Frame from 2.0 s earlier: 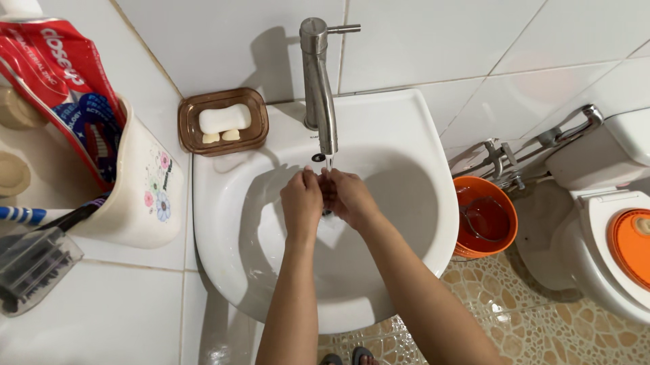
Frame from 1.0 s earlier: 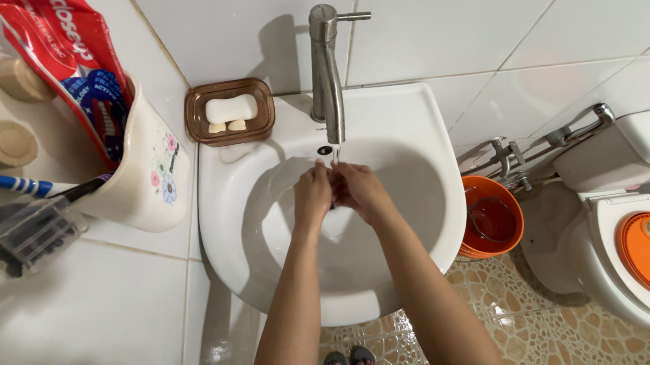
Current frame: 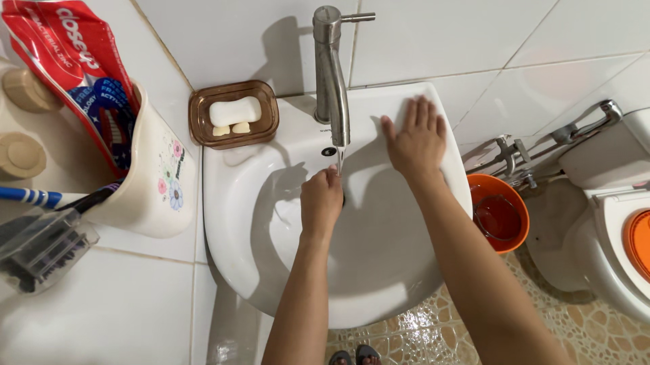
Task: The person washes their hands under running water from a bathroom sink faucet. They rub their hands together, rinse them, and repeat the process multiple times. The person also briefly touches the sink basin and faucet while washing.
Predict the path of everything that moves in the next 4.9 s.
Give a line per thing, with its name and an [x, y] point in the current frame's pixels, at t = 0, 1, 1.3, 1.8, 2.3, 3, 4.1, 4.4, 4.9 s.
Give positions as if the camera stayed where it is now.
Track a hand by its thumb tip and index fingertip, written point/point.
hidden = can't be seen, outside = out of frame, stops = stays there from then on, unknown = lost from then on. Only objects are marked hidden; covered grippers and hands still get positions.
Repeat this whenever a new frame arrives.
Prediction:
left hand: [333, 167]/[338, 183] [325, 162]/[343, 185] [327, 167]/[333, 179] [333, 186]/[317, 182] [330, 187]/[317, 181] [319, 170]/[324, 170] [235, 228]/[234, 205] [220, 238]/[231, 212] [230, 235]/[241, 215]
right hand: [384, 117]/[413, 94] [355, 155]/[343, 165] [348, 208]/[337, 229] [434, 217]/[446, 180] [352, 164]/[385, 98] [343, 161]/[331, 175] [304, 204]/[293, 213] [253, 305]/[261, 283] [418, 258]/[412, 253]

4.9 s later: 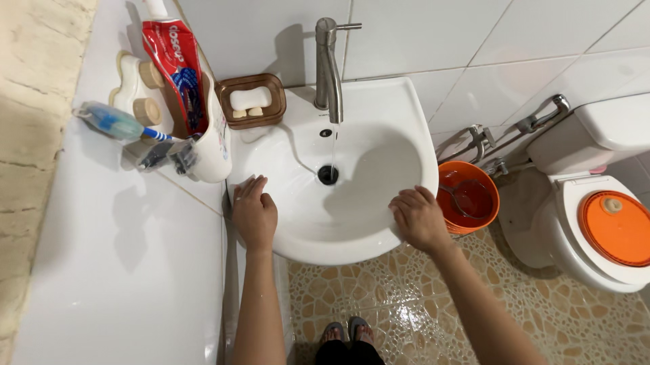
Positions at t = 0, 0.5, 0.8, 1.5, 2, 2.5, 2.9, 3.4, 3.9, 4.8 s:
left hand: [259, 194]/[266, 180] [259, 193]/[265, 182] [261, 194]/[265, 181] [261, 191]/[267, 180] [260, 191]/[266, 179] [259, 188]/[263, 178] [259, 189]/[263, 179] [262, 190]/[265, 179] [280, 194]/[274, 180] [315, 127]/[310, 116]
right hand: [398, 207]/[395, 205] [346, 158]/[338, 159] [339, 123]/[327, 130] [392, 209]/[394, 216] [359, 145]/[348, 149] [307, 175]/[297, 185] [361, 230]/[363, 229] [372, 136]/[401, 97] [326, 144]/[315, 155] [350, 112]/[359, 92]

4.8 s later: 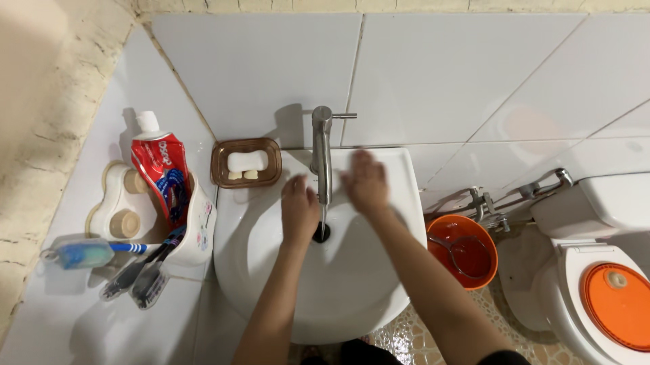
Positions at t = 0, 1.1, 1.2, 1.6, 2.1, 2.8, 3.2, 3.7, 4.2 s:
left hand: [308, 190]/[305, 177] [260, 238]/[239, 219] [259, 246]/[242, 226] [254, 251]/[239, 227] [240, 256]/[234, 243] [271, 264]/[268, 246] stops
right hand: [346, 173]/[358, 152] [337, 193]/[319, 196] [317, 200]/[304, 203] [250, 229]/[242, 200] [233, 265]/[220, 241] [371, 272]/[377, 252] [321, 287]/[325, 263] [281, 295]/[279, 268] [300, 282]/[314, 254]

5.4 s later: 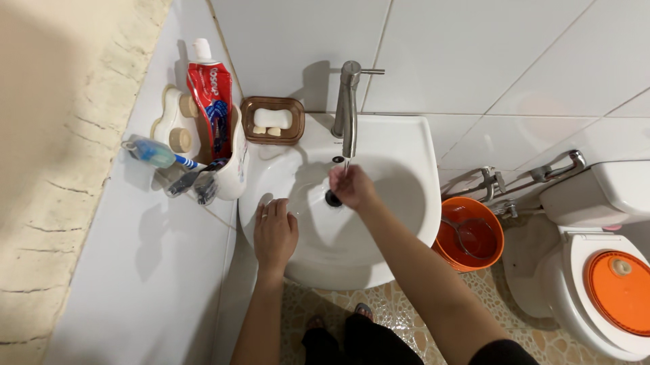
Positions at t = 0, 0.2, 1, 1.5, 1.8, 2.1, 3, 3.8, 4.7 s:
right hand: [348, 170]/[338, 171] [344, 181]/[335, 190] [371, 224]/[376, 196] [300, 252]/[298, 239] [360, 237]/[369, 212] [283, 250]/[279, 232] [291, 244]/[295, 226] [339, 171]/[331, 177] [307, 258]/[304, 241]

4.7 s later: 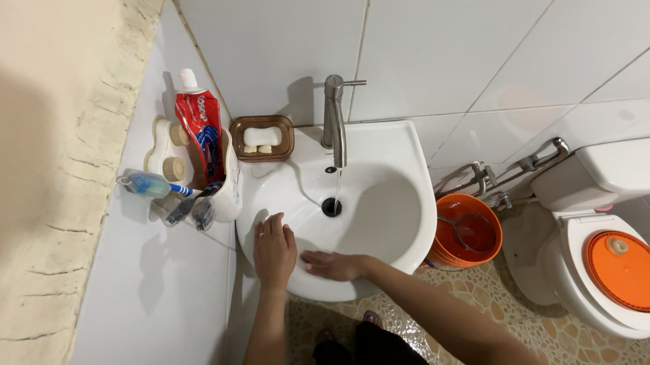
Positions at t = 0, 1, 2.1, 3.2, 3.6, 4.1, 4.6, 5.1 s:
left hand: [286, 225]/[281, 214] [332, 170]/[346, 172] [297, 265]/[255, 249] [252, 215]/[249, 205] [272, 220]/[260, 199] [276, 221]/[266, 204] [280, 219]/[269, 199] [327, 142]/[313, 129]
right hand: [307, 269]/[303, 252] [337, 225]/[330, 242] [347, 183]/[341, 182] [298, 191]/[288, 193] [317, 299]/[322, 272] [348, 161]/[328, 164] [332, 171]/[321, 171] [343, 150]/[343, 130]

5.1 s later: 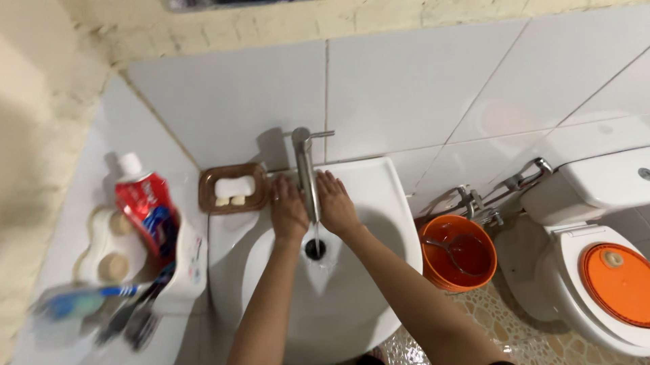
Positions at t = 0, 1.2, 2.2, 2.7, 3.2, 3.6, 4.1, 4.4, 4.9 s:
left hand: [302, 187]/[287, 174] [353, 226]/[345, 220] [297, 225]/[298, 221] [311, 228]/[325, 237] [308, 320]/[299, 300] outside/[308, 328] outside/[295, 324] [298, 359]/[292, 320] [321, 220]/[334, 221]
right hand: [319, 195]/[318, 174] [374, 230]/[375, 211] [395, 287]/[415, 277] [351, 231]/[346, 236] [318, 316]/[315, 306] [381, 348]/[358, 315] [330, 359]/[324, 338] [319, 230]/[312, 236] [322, 301]/[318, 319]

